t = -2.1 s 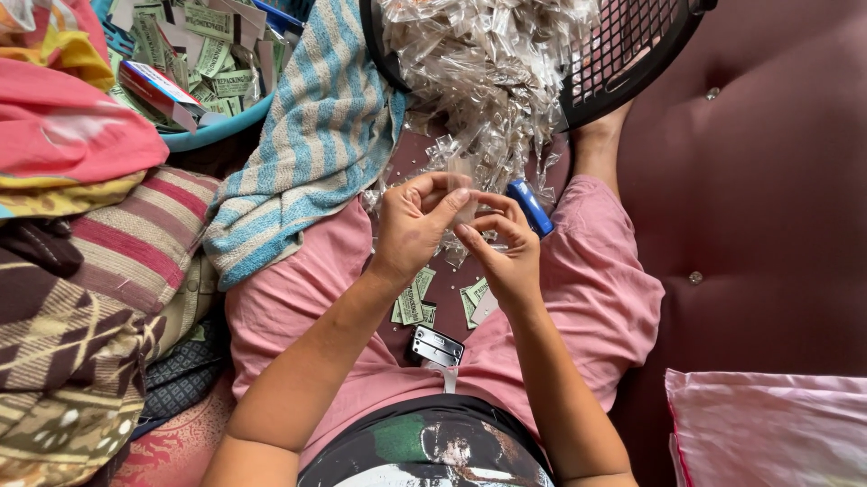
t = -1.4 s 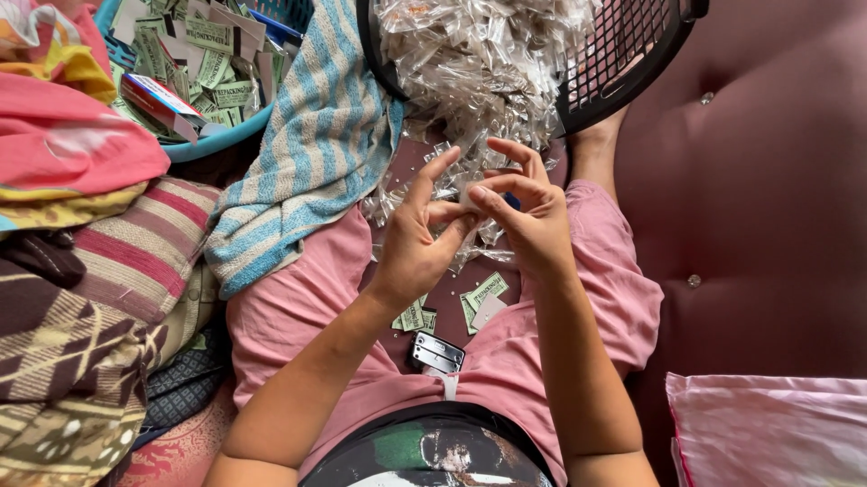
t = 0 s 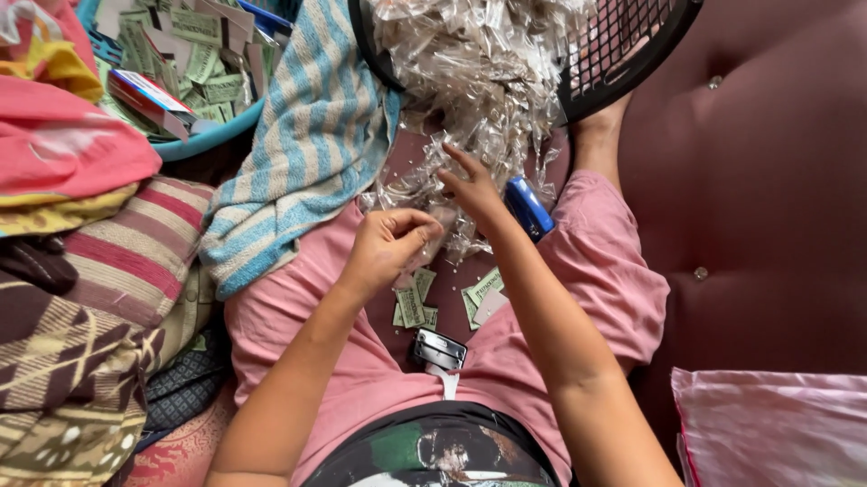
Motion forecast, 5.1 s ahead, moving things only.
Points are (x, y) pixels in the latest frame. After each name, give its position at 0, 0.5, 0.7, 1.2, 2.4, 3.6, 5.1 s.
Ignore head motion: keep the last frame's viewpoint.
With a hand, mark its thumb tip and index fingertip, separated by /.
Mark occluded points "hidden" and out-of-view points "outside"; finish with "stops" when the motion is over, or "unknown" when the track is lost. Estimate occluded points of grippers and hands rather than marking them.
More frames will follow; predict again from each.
bunch of clear plastic sachets: (431, 237) (434, 221) (458, 226) (472, 279) (465, 237) (418, 206) (454, 221)
left hand: (439, 227)/(443, 227) (432, 223)/(436, 217) (472, 225)/(475, 222) (483, 261)/(486, 266) (475, 212)/(479, 214) (419, 191)/(422, 199) (454, 203)/(458, 209)
right hand: (436, 170)/(440, 144) (467, 182)/(456, 158) (477, 203)/(457, 180) (521, 184)/(514, 195) (462, 208)/(470, 190) (457, 176)/(465, 149) (498, 189)/(500, 185)

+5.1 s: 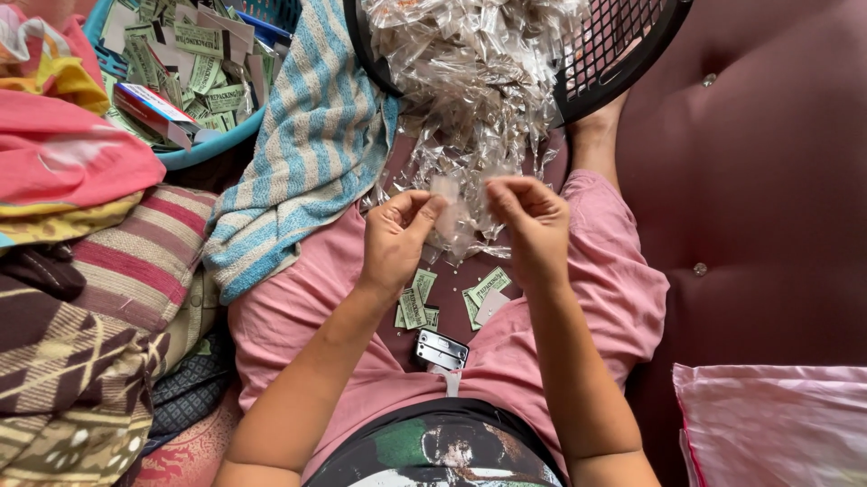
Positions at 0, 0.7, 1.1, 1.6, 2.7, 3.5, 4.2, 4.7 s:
bunch of clear plastic sachets: (444, 216) (458, 225) (458, 224) (352, 229) (455, 209) (457, 214) (471, 216) (536, 210)
left hand: (444, 199)/(449, 204) (462, 201)/(468, 206) (470, 205)/(470, 207) (294, 152)/(299, 144) (473, 198)/(472, 206) (459, 187)/(461, 191) (461, 206)/(460, 204) (421, 296)/(441, 252)
right hand: (488, 184)/(490, 180) (470, 194)/(469, 194) (457, 195)/(456, 195) (432, 198)/(424, 171) (457, 221)/(450, 215) (458, 188)/(465, 168) (486, 180)/(483, 181) (567, 172)/(565, 171)

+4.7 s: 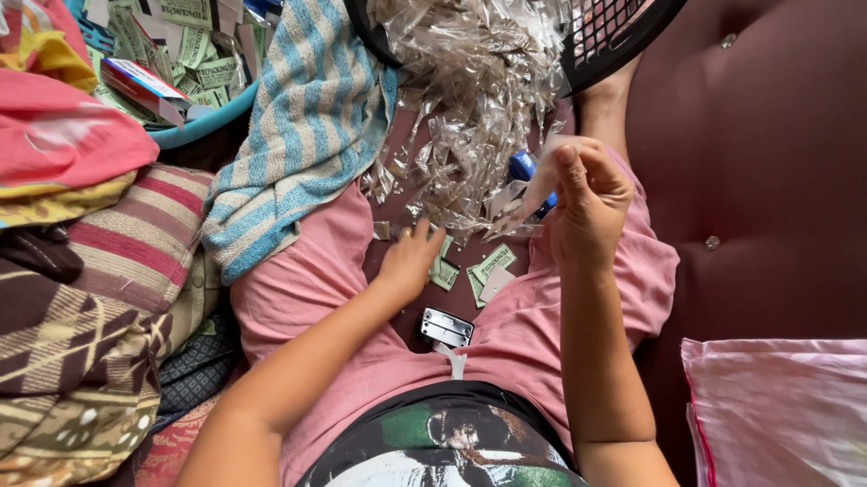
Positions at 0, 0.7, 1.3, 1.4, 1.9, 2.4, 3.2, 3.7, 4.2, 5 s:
blue stapler: (530, 179) (530, 179) (530, 179) (530, 179) (530, 179) (525, 181) (497, 155) (497, 153) (446, 296) (459, 304)
bunch of clear plastic sachets: (534, 192) (496, 231) (463, 224) (461, 227) (457, 215) (440, 216) (454, 213) (459, 213) (415, 212) (398, 254)
paper label with grey back: hidden (448, 179) (458, 183) (458, 184) (452, 185) (436, 187) (461, 192) (465, 194) (413, 188) (403, 190)
left hand: (418, 280)/(437, 236) (430, 176)/(449, 182) (453, 180)/(469, 190) (460, 183)/(475, 189) (461, 200)/(464, 199) (439, 204)/(438, 212) (458, 201)/(449, 219) (466, 209)/(456, 222) (424, 207)/(424, 211) (428, 199)/(424, 178)
right hand: (566, 151)/(564, 150) (503, 194)/(504, 190) (468, 189)/(477, 180) (473, 192)/(477, 189) (477, 186)/(473, 191) (513, 185)/(536, 184) (518, 111)/(494, 137) (532, 99)/(488, 142) (441, 317)/(456, 285) (497, 152)/(501, 155)

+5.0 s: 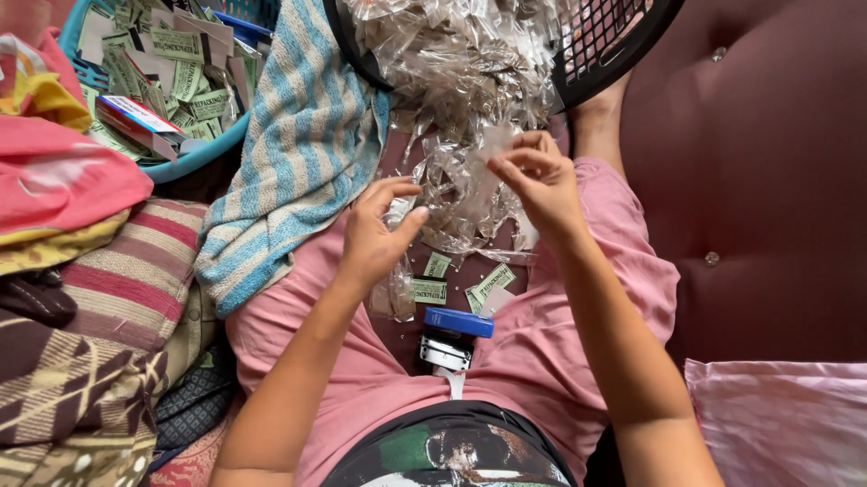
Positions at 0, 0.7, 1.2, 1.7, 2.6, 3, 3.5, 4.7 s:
bunch of clear plastic sachets: (397, 271) (397, 296) stops
bunch of clear plastic sachets: (485, 169) (450, 212) (453, 214) (457, 222) (426, 226) (458, 245) (465, 229) (451, 224)
paper label with grey back: (400, 207) (391, 188) stops
left hand: (425, 215)/(420, 195) (436, 184)/(439, 186) (457, 198)/(466, 202) (450, 203)/(467, 214) (429, 216)/(436, 222) (460, 244)/(461, 247) (469, 229)/(474, 233) (457, 208)/(462, 211)
right hand: (491, 166)/(495, 169) (472, 198)/(478, 171) (459, 203)/(492, 160) (456, 198)/(459, 192) (486, 179)/(478, 178) (477, 193)/(482, 190) (477, 222)/(457, 221) (457, 191)/(457, 190)

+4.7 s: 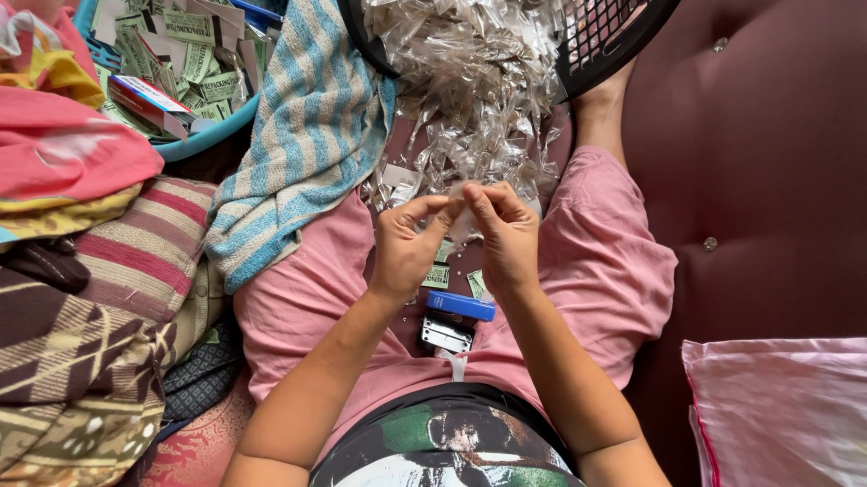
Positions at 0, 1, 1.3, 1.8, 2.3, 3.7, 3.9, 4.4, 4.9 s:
left hand: (465, 199)/(471, 203) (460, 203)/(461, 206) (471, 219)/(480, 221) (445, 192)/(453, 193) (455, 196)/(463, 198) (462, 202)/(466, 203) (475, 212)/(478, 213) (455, 190)/(464, 192) (426, 173)/(433, 173)
right hand: (465, 184)/(465, 183) (442, 213)/(444, 205) (467, 182)/(455, 164) (441, 199)/(469, 155) (455, 178)/(457, 176) (453, 212)/(454, 213) (469, 172)/(469, 166) (447, 190)/(457, 163) (467, 179)/(468, 180)

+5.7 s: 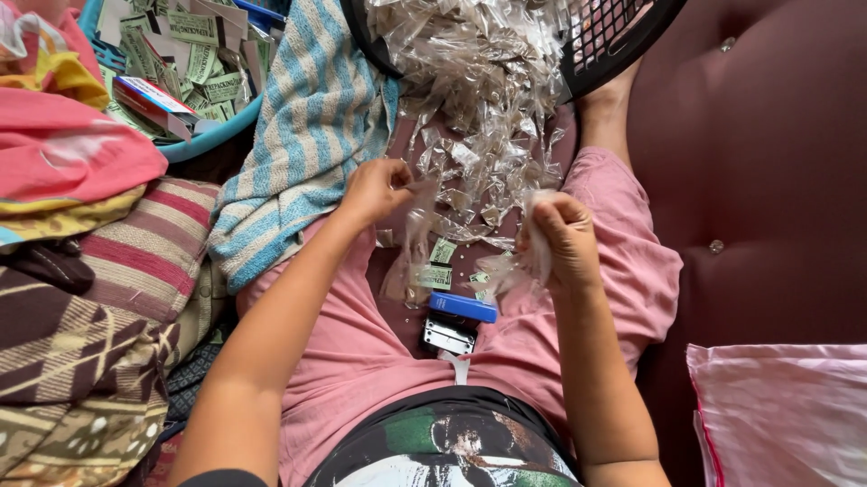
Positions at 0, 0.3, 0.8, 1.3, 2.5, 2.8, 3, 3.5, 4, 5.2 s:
blue stapler: (463, 307) (463, 307) (463, 307) (463, 307) (517, 163) (487, 181) (493, 180) (484, 226) (490, 298) (490, 298)
bunch of clear plastic sachets: (410, 241) (437, 235) (448, 230) (452, 233) (451, 227) (448, 236) (451, 233) (427, 241) (423, 337) (416, 322)
bunch of clear plastic sachets: (528, 250) (487, 249) (456, 233) (453, 231) (451, 227) (449, 236) (452, 233) (428, 241) (422, 337) (416, 322)
paper label with grey back: hidden (433, 199) (452, 184) (462, 194) (458, 201) (450, 203) (444, 203) (430, 205) hidden hidden
left hand: (416, 197)/(409, 188) (427, 203)/(417, 157) (448, 198)/(451, 166) (447, 207)/(447, 159) (452, 214)/(444, 225) (452, 214)/(443, 227) (459, 218)/(450, 228) (425, 225)/(408, 245) (470, 326)/(463, 316) (426, 173)/(420, 177)
right hand: (537, 204)/(542, 209) (499, 195)/(504, 179) (454, 201)/(515, 156) (457, 200)/(469, 206) (504, 145)/(511, 125) (504, 132)/(475, 158) (537, 133)/(484, 163) (455, 228)/(474, 233) (460, 209)/(464, 203) (457, 192)/(464, 181)

